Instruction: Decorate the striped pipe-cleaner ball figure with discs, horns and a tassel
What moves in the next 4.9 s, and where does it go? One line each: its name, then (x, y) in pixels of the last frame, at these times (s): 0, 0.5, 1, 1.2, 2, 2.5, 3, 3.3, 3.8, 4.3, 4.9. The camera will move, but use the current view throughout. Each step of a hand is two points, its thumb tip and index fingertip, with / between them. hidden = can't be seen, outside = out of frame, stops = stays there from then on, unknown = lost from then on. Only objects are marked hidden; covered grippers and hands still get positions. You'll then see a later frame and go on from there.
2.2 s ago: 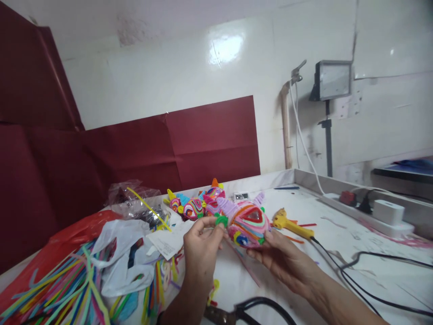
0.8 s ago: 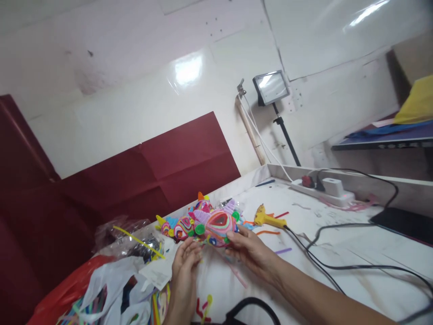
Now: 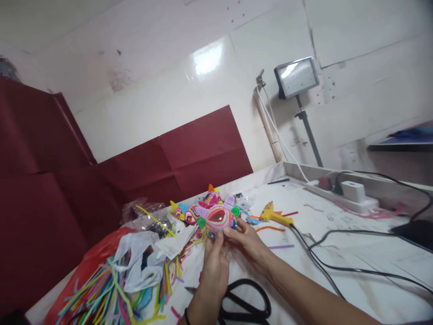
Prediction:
striped pipe-cleaner ball figure with green discs: (218, 219) (215, 222) (199, 215) (191, 215) (181, 223) (184, 222) (188, 223) (190, 223) (189, 222) (187, 223) (182, 224)
left hand: (220, 231)/(218, 227) (218, 232)/(213, 223) (202, 223)/(197, 222) (193, 221)/(188, 219) (185, 230)/(181, 236) (186, 229)/(184, 233) (188, 230)/(188, 234) (191, 231)/(190, 230) (189, 230)/(188, 230) (188, 231)/(186, 236) (186, 231)/(183, 230)
right hand: (224, 228)/(223, 219) (222, 230)/(221, 224) (235, 215)/(232, 221) (234, 219)/(234, 225) (228, 240)/(233, 242) (232, 246)/(233, 245) (223, 237)/(226, 237) (210, 235)/(212, 226) (214, 233)/(217, 241) (229, 246)/(231, 255) (211, 189)/(208, 184)

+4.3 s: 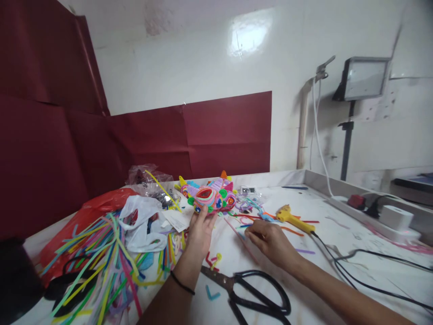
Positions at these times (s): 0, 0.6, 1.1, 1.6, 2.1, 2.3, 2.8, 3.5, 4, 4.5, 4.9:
striped pipe-cleaner ball figure with green discs: (206, 199) (200, 198) (202, 201) (205, 202) (208, 203) (211, 202) (214, 200) (214, 200) (214, 201) stops
left hand: (207, 206)/(202, 211) (205, 207)/(199, 205) (205, 209)/(200, 208) (208, 210)/(200, 206) (211, 210)/(199, 205) (214, 210)/(202, 204) (216, 209)/(204, 200) (215, 209)/(204, 200) (218, 208)/(211, 205) (204, 205)/(204, 202) (193, 202)/(195, 202)
right hand: (249, 233)/(249, 242) (264, 167)/(261, 160) (302, 163)/(293, 159) (280, 165)/(272, 169) (260, 175)/(255, 174) (242, 192)/(241, 174) (227, 209)/(228, 183) (220, 209)/(217, 206) (220, 209)/(222, 209) (223, 204)/(224, 207) (224, 205)/(220, 205)

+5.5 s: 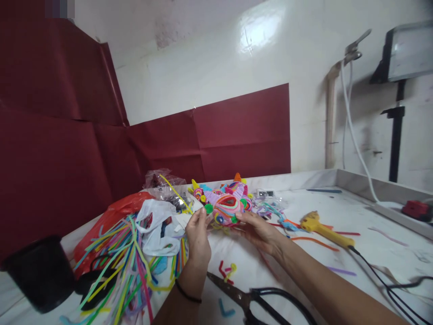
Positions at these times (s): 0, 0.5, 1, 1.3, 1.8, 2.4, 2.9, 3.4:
striped pipe-cleaner ball figure with green discs: (227, 208) (227, 208) (227, 208) (227, 207) (229, 203) (225, 204) (218, 203) (215, 203)
left hand: (206, 208)/(207, 208) (209, 210)/(207, 211) (209, 209)/(207, 210) (208, 208)/(206, 208) (225, 215)/(224, 210) (228, 216)/(225, 210) (221, 213)/(216, 207) (217, 214)/(213, 213)
right hand: (235, 214)/(232, 216) (235, 215)/(231, 215) (235, 215)/(231, 215) (235, 214)/(230, 215) (234, 210)/(234, 212) (230, 212)/(228, 208) (234, 204)/(234, 207) (256, 192)/(259, 195)

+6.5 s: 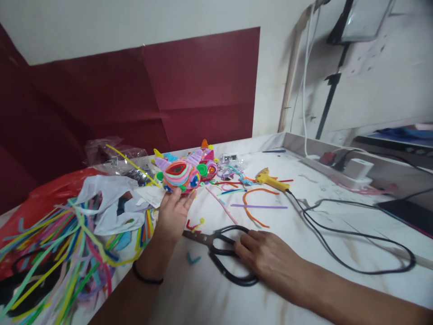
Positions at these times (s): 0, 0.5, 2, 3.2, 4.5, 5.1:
striped pipe-cleaner ball figure with green discs: (180, 175) (182, 178) (183, 178) (171, 175) (177, 180) (178, 181)
large black scissors: (216, 246) (218, 234) (236, 212) (231, 216) stops
left hand: (181, 187)/(177, 185) (183, 190)/(179, 190) (180, 188)/(182, 186) (169, 186)/(170, 182) (175, 192)/(174, 182) (180, 193)/(171, 182)
right hand: (243, 252)/(241, 258) (242, 235)/(238, 240) (264, 225)/(253, 229) (219, 184)/(212, 186) (213, 174)/(215, 180) (203, 182)/(210, 181)

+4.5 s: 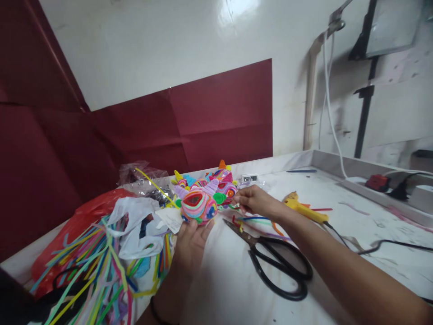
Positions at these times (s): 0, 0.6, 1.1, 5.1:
striped pipe-cleaner ball figure with green discs: (198, 205) (198, 206) (203, 208) (205, 213)
black glue gun cord: (379, 246) (379, 246) (379, 246) outside
left hand: (195, 218)/(194, 207) (200, 220)/(191, 207) (207, 223)/(195, 204) (205, 217)/(210, 207)
right hand: (233, 200)/(236, 206) (224, 208)/(230, 207) (208, 213)/(211, 222) (383, 285)/(380, 292)

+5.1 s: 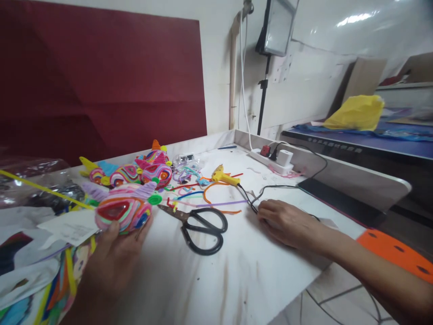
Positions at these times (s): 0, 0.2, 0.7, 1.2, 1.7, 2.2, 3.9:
striped pipe-cleaner ball figure with green discs: (122, 211) (127, 213) (132, 215) (130, 215) (127, 215) (129, 216) (119, 213)
black glue gun cord: (284, 197) (287, 192) (272, 192) stops
left hand: (120, 216)/(132, 201) (124, 217)/(134, 204) (127, 220)/(131, 207) (121, 223)/(126, 208) (118, 223)/(126, 215) (121, 223)/(125, 216) (119, 220)/(114, 211)
right hand: (263, 220)/(261, 226) (264, 209)/(265, 215) (235, 209)/(234, 213) (194, 184)/(190, 188) (194, 187)/(192, 188) (189, 191)/(191, 194) (129, 225)/(136, 213)

